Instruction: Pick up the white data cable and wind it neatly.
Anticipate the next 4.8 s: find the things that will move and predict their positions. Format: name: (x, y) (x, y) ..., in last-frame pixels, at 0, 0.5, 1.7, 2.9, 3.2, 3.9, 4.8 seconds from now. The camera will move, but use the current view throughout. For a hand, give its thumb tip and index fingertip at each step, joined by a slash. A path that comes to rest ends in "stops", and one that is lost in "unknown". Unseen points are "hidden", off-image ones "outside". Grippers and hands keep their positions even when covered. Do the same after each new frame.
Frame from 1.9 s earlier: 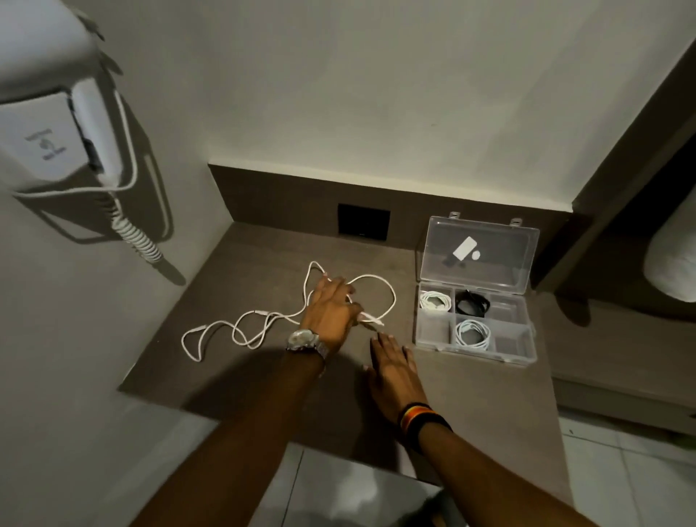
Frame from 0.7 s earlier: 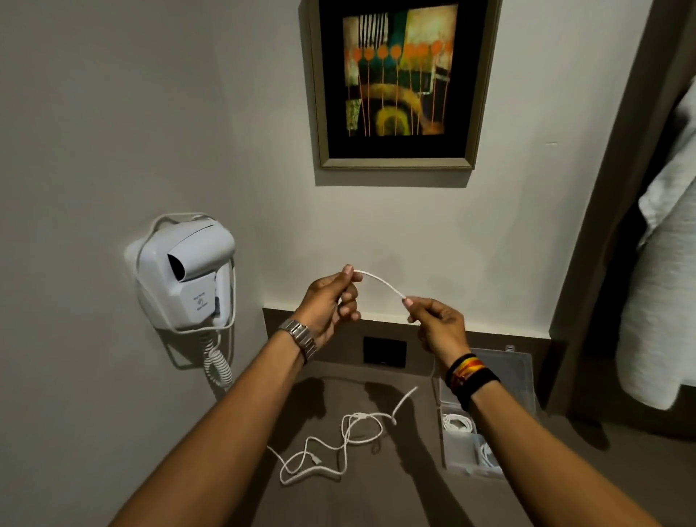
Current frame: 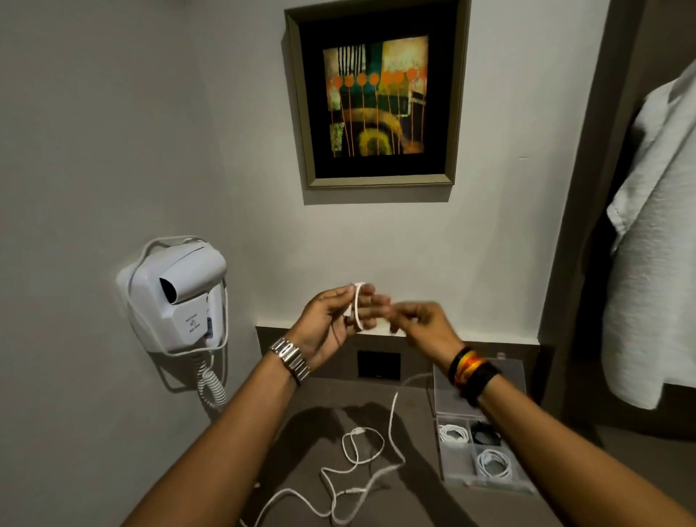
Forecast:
white data cable: (360, 309) (359, 312) (323, 306) (328, 320) (331, 324) (338, 323) (343, 324)
left hand: (354, 287)/(375, 290) (354, 304)/(372, 320) (314, 284)/(327, 299) (327, 303)/(334, 321) (326, 304)/(330, 315) (327, 303)/(332, 322) (328, 308)/(334, 327)
right hand: (383, 312)/(378, 313) (376, 290)/(379, 290) (333, 310)/(332, 315) (335, 303)/(341, 307) (341, 308)/(339, 313) (352, 314)/(352, 314) (331, 344)/(329, 346)

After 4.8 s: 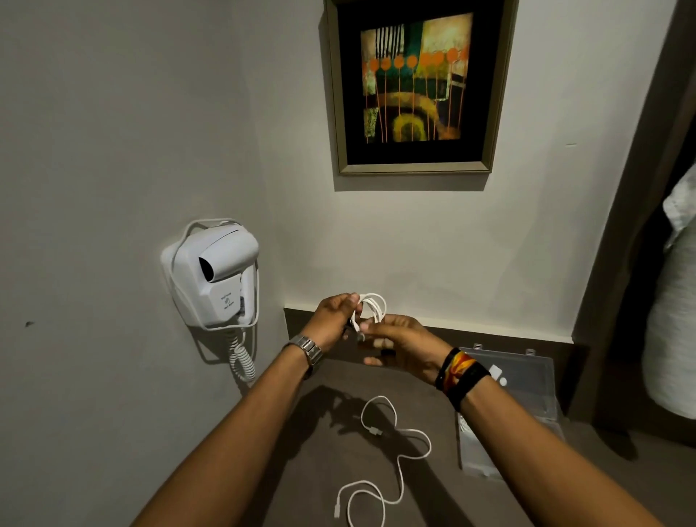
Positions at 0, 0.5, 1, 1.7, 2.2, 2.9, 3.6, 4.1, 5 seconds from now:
white data cable: (370, 311) (373, 311) (376, 315) (372, 330) (387, 334) (460, 372) (565, 449) (560, 463) (560, 460)
left hand: (356, 294)/(361, 313) (356, 289)/(366, 305) (358, 302)/(371, 314) (371, 325)/(359, 330) (379, 341)/(379, 312) (450, 383)/(444, 356) (543, 454)/(544, 452) (540, 464)/(543, 459) (539, 460)/(542, 454)
right hand: (357, 329)/(356, 331) (372, 347)/(375, 329) (382, 321)/(378, 330) (379, 336)/(378, 344) (396, 334)/(395, 341) (471, 379)/(463, 377) (579, 461)/(584, 458) (571, 473)/(565, 468) (564, 475)/(568, 467)

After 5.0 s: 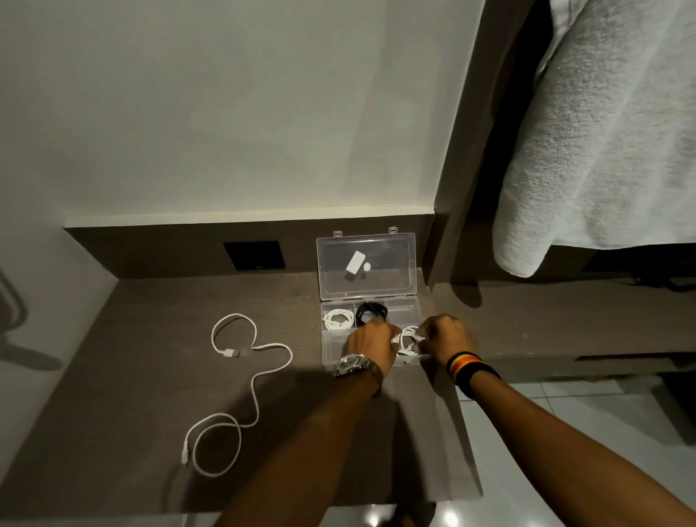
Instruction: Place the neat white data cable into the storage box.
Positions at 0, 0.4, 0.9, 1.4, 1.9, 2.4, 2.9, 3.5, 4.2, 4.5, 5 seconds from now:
white data cable: (409, 341) (394, 365) stops
white data cable: (253, 389) (253, 389) (247, 406) (183, 367) (86, 274) (197, 250) (103, 290) (144, 274) (126, 290) (139, 281) (117, 301)
left hand: (392, 342)/(396, 335) (248, 376)/(256, 361) (181, 444)/(182, 437) (138, 336)/(147, 359) outside (125, 296)/(145, 331) (32, 232)/(75, 245) (84, 248)/(108, 270) (97, 266)/(134, 293) (72, 256)/(102, 276) (85, 286)/(120, 309)
right hand: (415, 347)/(419, 338) (332, 365)/(330, 363) (260, 428)/(256, 427) (171, 357)/(187, 367) (116, 310)/(165, 324) (218, 202)/(229, 209) (81, 337)/(121, 336) (148, 285)/(153, 298) (95, 290)/(120, 286) (152, 272)/(151, 278) (91, 312)/(109, 314)

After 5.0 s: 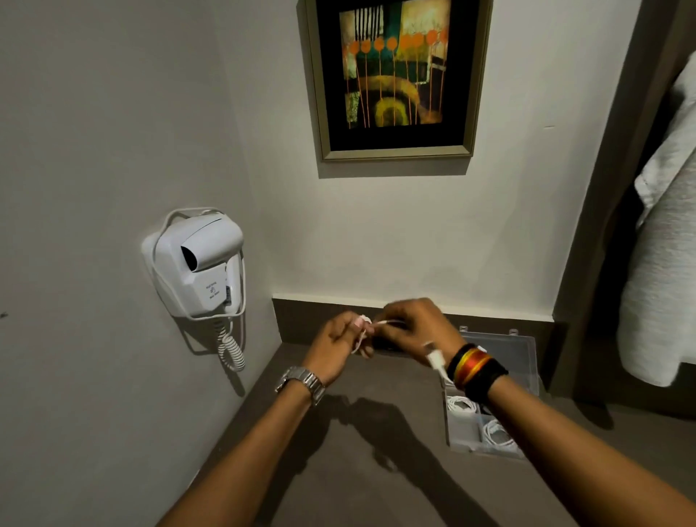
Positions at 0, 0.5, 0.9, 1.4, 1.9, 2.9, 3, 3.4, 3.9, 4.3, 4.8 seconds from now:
white data cable: (363, 330) (335, 314) (361, 338) (378, 338) (377, 341) (385, 340) (387, 339) (386, 339) (383, 344) (376, 346) (378, 357)
left hand: (359, 316)/(369, 333) (319, 293)/(336, 296) (355, 318)/(364, 341) (363, 318)/(369, 334) (366, 321)/(365, 342) (371, 320)/(374, 341) (370, 317)/(374, 340) (371, 319)/(376, 340) (371, 326)/(374, 336) (371, 336)/(372, 333) (372, 350)/(365, 351)
right hand: (371, 326)/(375, 331) (361, 366)/(369, 383) (373, 320)/(374, 319) (383, 321)/(382, 321) (387, 327)/(385, 326) (400, 353)/(378, 331) (405, 350)/(379, 328) (392, 334)/(381, 324) (391, 342)/(384, 330) (384, 344)/(376, 334) (386, 348)/(380, 344)

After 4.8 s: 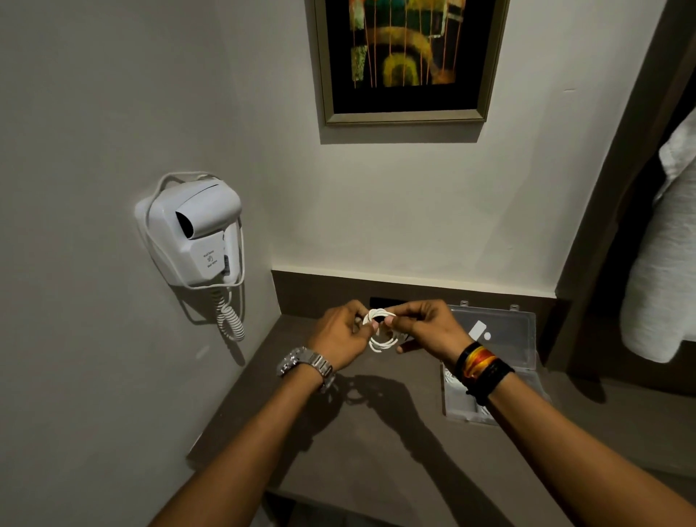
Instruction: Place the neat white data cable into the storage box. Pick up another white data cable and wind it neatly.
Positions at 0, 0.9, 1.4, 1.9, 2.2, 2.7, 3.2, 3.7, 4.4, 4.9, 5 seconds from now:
white data cable: (381, 329) (464, 368) (468, 394) (464, 400) (465, 401) (465, 405) (464, 404) (467, 399) stops
left hand: (375, 323)/(367, 323) (455, 364)/(457, 345) (455, 396)/(444, 398) (455, 401)/(448, 390) (457, 401)/(448, 391) (460, 397)/(448, 393) (460, 396)/(450, 394) (467, 399)/(466, 398) (460, 394)/(464, 397) (461, 392)/(460, 389) (459, 395)/(458, 386)
right hand: (389, 320)/(383, 316) (473, 374)/(472, 366) (471, 390)/(474, 390) (472, 408)/(479, 402) (474, 396)/(478, 394) (471, 393)/(473, 394) (467, 398)/(471, 392) (476, 398)/(474, 398) (474, 408)/(472, 403) (480, 399)/(481, 395) (481, 393)/(482, 393)

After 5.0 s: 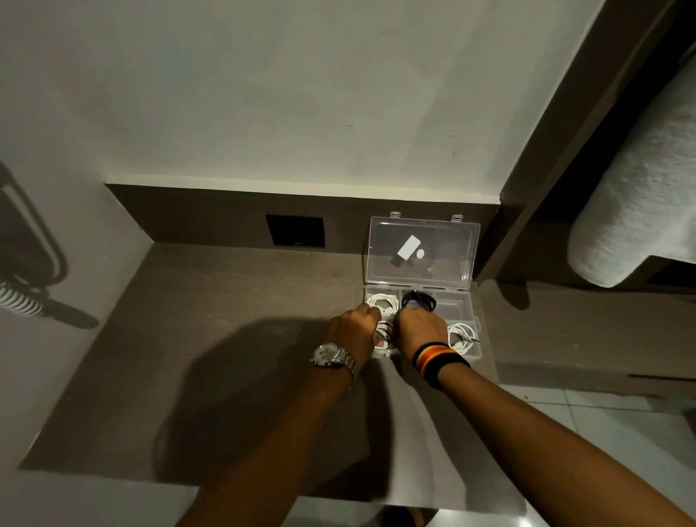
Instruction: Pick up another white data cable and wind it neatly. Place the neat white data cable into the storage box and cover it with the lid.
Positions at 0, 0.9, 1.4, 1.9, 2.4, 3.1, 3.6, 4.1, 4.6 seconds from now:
clear plastic storage box with hinged lid: (421, 290) (421, 290) (421, 290) (421, 290) (421, 290) (424, 307) (420, 319) (419, 289) (421, 276)
left hand: (375, 335)/(375, 322) (379, 339)/(374, 326) (376, 330)/(364, 319) (377, 326)/(362, 318) (365, 292)/(366, 293) (393, 270)/(401, 259) (396, 355)/(399, 319) (386, 315)/(396, 280) (394, 302)/(394, 274)
right hand: (401, 328)/(403, 325) (400, 324)/(403, 320) (399, 327)/(394, 325) (398, 336)/(397, 328) (422, 294)/(419, 284) (457, 277)/(447, 252) (441, 353)/(436, 323) (441, 319)/(428, 291) (437, 311)/(430, 280)

